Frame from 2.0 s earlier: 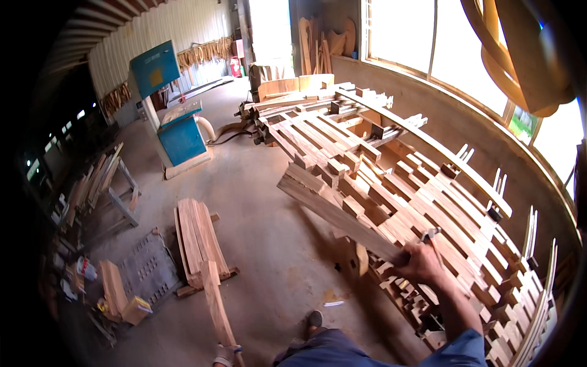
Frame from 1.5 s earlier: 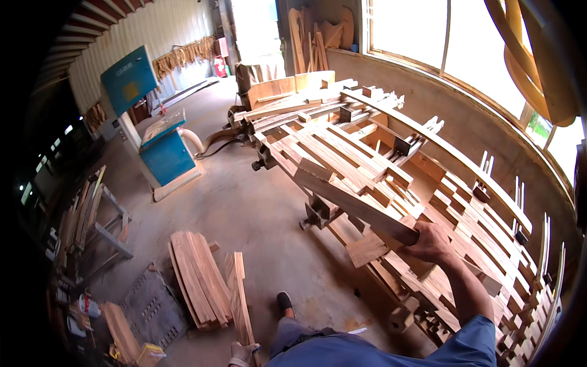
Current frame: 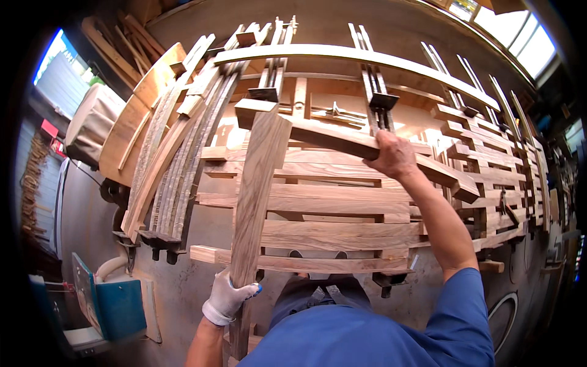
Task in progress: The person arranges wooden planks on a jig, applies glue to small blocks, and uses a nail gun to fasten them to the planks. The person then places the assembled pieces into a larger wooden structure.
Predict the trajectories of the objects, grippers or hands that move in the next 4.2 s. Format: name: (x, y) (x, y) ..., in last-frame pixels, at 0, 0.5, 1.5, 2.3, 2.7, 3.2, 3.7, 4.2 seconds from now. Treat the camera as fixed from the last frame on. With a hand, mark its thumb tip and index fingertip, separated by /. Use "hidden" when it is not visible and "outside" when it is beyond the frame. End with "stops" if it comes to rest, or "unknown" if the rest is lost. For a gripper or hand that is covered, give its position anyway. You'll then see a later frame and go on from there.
wooden plank with end blocks: (362, 147) (325, 113) (312, 133) (317, 136) (320, 133) (324, 130) (316, 138) (283, 128)
wooden plank with end blocks: (248, 234) (216, 238) (222, 231) (230, 220) (219, 185) (284, 102) (315, 120) (309, 118)
left hand: (256, 286)/(251, 276) (239, 275)/(235, 269) (246, 277)/(243, 272) (252, 272)/(247, 264) (225, 233)/(221, 224) (270, 136)/(260, 110) (304, 138)/(300, 112) (299, 124)/(306, 107)
right hand: (366, 160)/(381, 145) (331, 123)/(336, 113) (294, 132)/(307, 133) (291, 129)/(308, 130) (290, 126)/(304, 123) (344, 136)/(353, 129) (325, 131)/(335, 126) (338, 146)/(343, 140)

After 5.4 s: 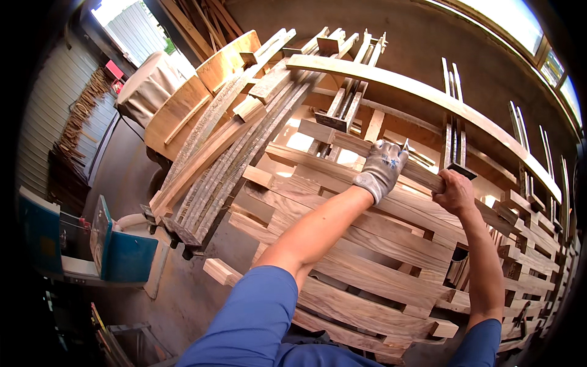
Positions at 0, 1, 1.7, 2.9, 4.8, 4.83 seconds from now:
left hand: (397, 164)/(401, 155) (395, 178)/(388, 161) (388, 176)/(381, 157) (383, 246)/(385, 215) (346, 311)/(347, 310) (346, 311)/(348, 310)
right hand: (438, 193)/(442, 181) (421, 194)/(434, 186) (410, 188)/(425, 183) outside outside outside

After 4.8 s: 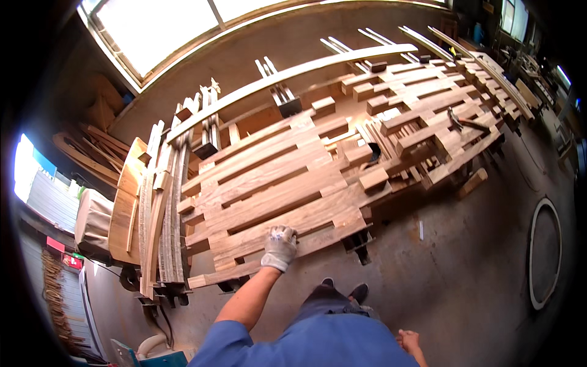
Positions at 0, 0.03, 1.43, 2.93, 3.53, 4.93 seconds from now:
right hand: (399, 331)/(398, 334) (400, 331)/(399, 334) (363, 250)/(355, 257) (359, 252)/(363, 259) (374, 252)/(358, 265) (376, 248)/(371, 258)

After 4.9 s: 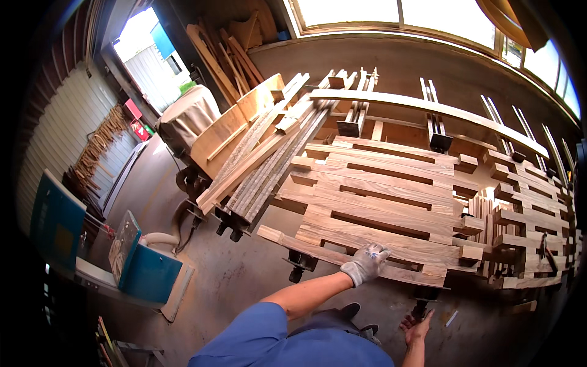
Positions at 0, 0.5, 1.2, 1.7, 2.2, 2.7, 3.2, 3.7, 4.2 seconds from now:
black clamp screw handle: (419, 310) (418, 311) (431, 308) (431, 313) (426, 311) (427, 310) (433, 312) (429, 314) hidden
black clamp screw handle: (296, 273) (296, 273) (301, 275) (307, 277) (301, 278) (301, 279) (309, 275) (301, 276) (296, 273)
left hand: (381, 263)/(385, 255) (298, 285)/(286, 280) (300, 269)/(303, 271) (300, 269)/(310, 274) (298, 272)/(305, 275) (299, 271)/(305, 273) (311, 278)/(305, 272) (302, 276)/(297, 275) (283, 274)/(281, 278)
right hand: (427, 308)/(415, 313) (429, 306)/(413, 311) (438, 307)/(425, 309) (437, 308)/(425, 313) (437, 309)/(420, 314) (435, 307)/(421, 313) (438, 304)/(429, 307) (433, 305)/(426, 307) (427, 316)/(440, 321)

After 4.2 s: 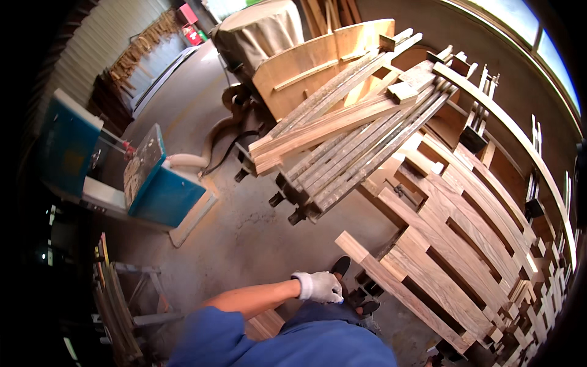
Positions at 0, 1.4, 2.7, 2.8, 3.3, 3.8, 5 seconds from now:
wooden plank with end blocks: (330, 128) (362, 135) (446, 309) (445, 306) (444, 303) (449, 304) (455, 299)
left hand: (342, 294)/(337, 293) (304, 175)/(316, 144) (342, 283)/(380, 265) (340, 285)/(378, 266) (340, 284)/(378, 263) (348, 275)/(390, 256) (367, 238)/(401, 235)
right hand: (433, 356)/(439, 365) (399, 324)/(396, 325) (501, 312)/(505, 299) (500, 310)/(504, 298) (503, 307)/(502, 297) (513, 317)/(508, 300) (501, 332)/(502, 313)

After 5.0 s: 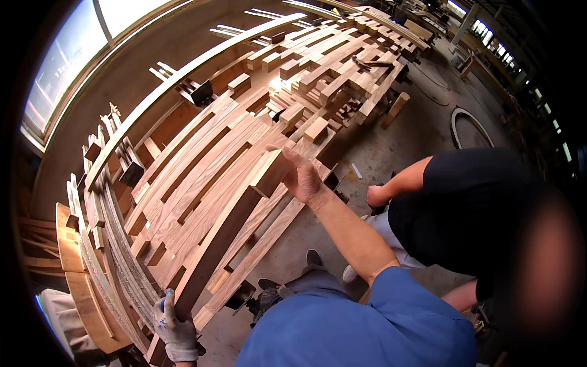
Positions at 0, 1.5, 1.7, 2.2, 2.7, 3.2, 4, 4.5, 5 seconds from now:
wooden plank with end blocks: (216, 243) (191, 104) (198, 82) (196, 179) (216, 181) (220, 180) stops
black clamp screw handle: (252, 306) (252, 306) (252, 306) (252, 306) (273, 305) stops
left hand: (179, 315)/(169, 292) (207, 139)/(179, 131) (225, 115)/(181, 99) (242, 327)/(239, 329) (268, 308)/(266, 304) (265, 306)/(268, 301) (259, 310)/(265, 305) (265, 308)/(267, 305) (265, 305)/(268, 304)
right hand: (286, 148)/(267, 148) (194, 67)/(200, 57) (159, 47)/(174, 42) (219, 178)/(213, 161) (236, 178)/(223, 169) (233, 184)/(223, 172) stops

